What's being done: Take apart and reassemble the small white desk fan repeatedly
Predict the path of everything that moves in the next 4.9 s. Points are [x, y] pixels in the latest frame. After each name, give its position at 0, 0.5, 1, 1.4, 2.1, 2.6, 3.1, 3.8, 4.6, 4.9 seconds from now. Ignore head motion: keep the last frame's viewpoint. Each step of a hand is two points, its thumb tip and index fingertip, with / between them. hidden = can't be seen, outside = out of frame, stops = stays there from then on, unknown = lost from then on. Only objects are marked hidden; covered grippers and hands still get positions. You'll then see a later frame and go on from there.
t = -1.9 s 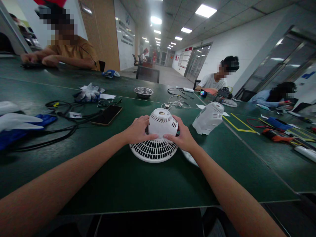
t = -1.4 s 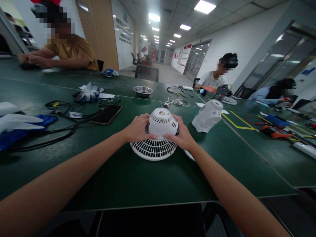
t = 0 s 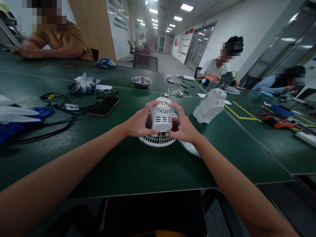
white fan grille with motor: [157, 137] [158, 133] [157, 124] [162, 111] [160, 113] [158, 116] stops
white vented motor cover: [161, 117] [166, 114] [168, 109] [177, 101] [172, 112] [192, 107] [190, 113] [190, 113] [200, 114] [201, 115]
white vented motor cover: [217, 99] [217, 99] [217, 99] [217, 99] [217, 99] [217, 99] [218, 100] [227, 84] [220, 94] [222, 94]
stack of white motor covers: [209, 107] [209, 107] [209, 107] [209, 107] [209, 107] [209, 107] [211, 106] [216, 92] [214, 103] [216, 102]
left hand: [158, 133]/[160, 103] [162, 128]/[160, 101] [144, 107]/[144, 108] [136, 100]/[143, 101] [148, 109]/[147, 110] stops
right hand: [166, 133]/[169, 106] [166, 123]/[174, 99] [169, 123]/[177, 101] [180, 111]/[184, 102] [174, 114]/[170, 117] [186, 114]/[197, 102] [208, 109]/[226, 99] [205, 102]/[222, 99] [208, 106]/[221, 105] [212, 102]/[226, 101]

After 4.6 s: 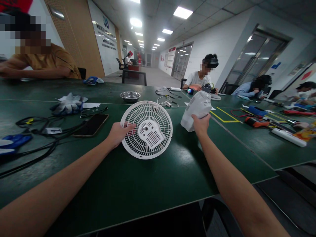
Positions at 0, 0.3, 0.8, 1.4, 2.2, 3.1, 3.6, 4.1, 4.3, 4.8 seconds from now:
white fan grille with motor: [147, 130] [147, 129] [147, 129] [146, 129] [147, 127] [141, 139] [143, 140] [142, 140] [142, 140] [142, 144]
white vented motor cover: [202, 103] [203, 103] [195, 100] [171, 124] [160, 116] [160, 116] [160, 116] [166, 114] [164, 112] [147, 125]
stack of white motor covers: [196, 113] [197, 112] [187, 116] stops
left hand: [136, 125]/[135, 125] [136, 125]/[135, 124] [136, 125]/[135, 124] [136, 125]/[135, 127] [135, 124]/[134, 128] [132, 124]/[137, 125] [134, 124]/[137, 126] [134, 124]/[137, 126] [134, 124]/[137, 126] [133, 122]/[133, 118]
right hand: [193, 114]/[205, 112] [196, 111]/[209, 109] [189, 112]/[206, 103] [169, 126]/[174, 121] [161, 124]/[154, 129] [156, 139]/[163, 128] [165, 125]/[170, 113] [175, 117]/[173, 116] [176, 116]/[172, 116] [159, 135]/[161, 119]

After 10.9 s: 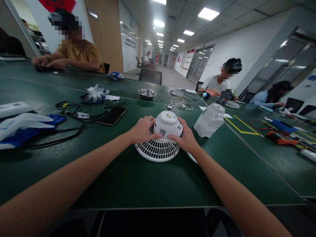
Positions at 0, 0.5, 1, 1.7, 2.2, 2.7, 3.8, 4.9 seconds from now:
white fan grille with motor: [157, 146] [160, 146] [161, 148] [161, 148] [161, 148] [160, 145] [159, 133] [168, 126]
white vented motor cover: [167, 126] [170, 128] [167, 130] [167, 129] [167, 129] [169, 127] [175, 119] [194, 120]
left hand: [162, 135]/[159, 126] [160, 134]/[163, 116] [163, 147]/[165, 114] [163, 145]/[165, 116] [163, 146]/[166, 117] [164, 142]/[163, 113] [141, 111]/[141, 123] [153, 124]/[153, 125]
right hand: [168, 137]/[175, 118] [171, 139]/[178, 115] [173, 146]/[174, 118] [174, 145]/[173, 119] [173, 145]/[173, 120] [168, 143]/[176, 116] [175, 133]/[185, 114] [188, 124]/[197, 116]

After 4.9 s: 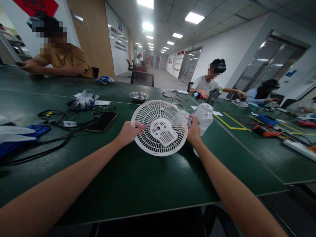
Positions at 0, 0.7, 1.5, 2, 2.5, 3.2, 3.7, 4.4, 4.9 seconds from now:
white fan grille with motor: [159, 128] [152, 125] stops
white vented motor cover: [185, 120] [182, 127] [182, 127] [182, 127] [193, 126] [194, 128] hidden hidden hidden
white vented motor cover: [205, 113] [203, 113] [212, 101] [195, 105] [208, 108] [211, 107] [185, 109] [176, 121] [172, 120]
stack of white motor covers: [202, 119] [199, 119] [203, 107] [190, 113] [202, 116] [200, 121] stops
right hand: [180, 124]/[188, 116] [196, 122]/[211, 114] [194, 117]/[207, 114] [185, 120]/[197, 116] [198, 119]/[212, 116] [204, 117]/[220, 112] [184, 121]/[196, 112] [179, 128]/[183, 122] [168, 127]/[161, 131]

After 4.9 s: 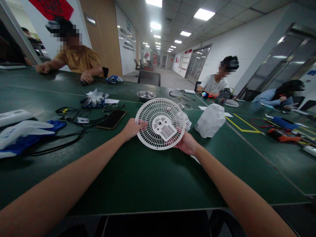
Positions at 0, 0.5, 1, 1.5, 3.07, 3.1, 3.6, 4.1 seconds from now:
white fan grille with motor: [160, 124] [166, 123] [160, 133] [156, 137] [157, 142] [157, 142] [157, 143] [156, 147]
white vented motor cover: [185, 122] [185, 122] [185, 122] [185, 122] [167, 121] [166, 123] [165, 125] [165, 127]
left hand: [148, 123]/[147, 125] [150, 121]/[151, 126] [141, 114]/[149, 121] [146, 123]/[150, 123] [151, 130]/[156, 116] [151, 130]/[156, 116] [151, 130]/[158, 120] [158, 136]/[158, 126]
right hand: [176, 127]/[169, 131] [180, 125]/[178, 124] [175, 132]/[179, 120] [173, 135]/[179, 118] [173, 131]/[180, 117] [172, 132]/[179, 118] [171, 136]/[175, 118] [170, 138]/[172, 120]

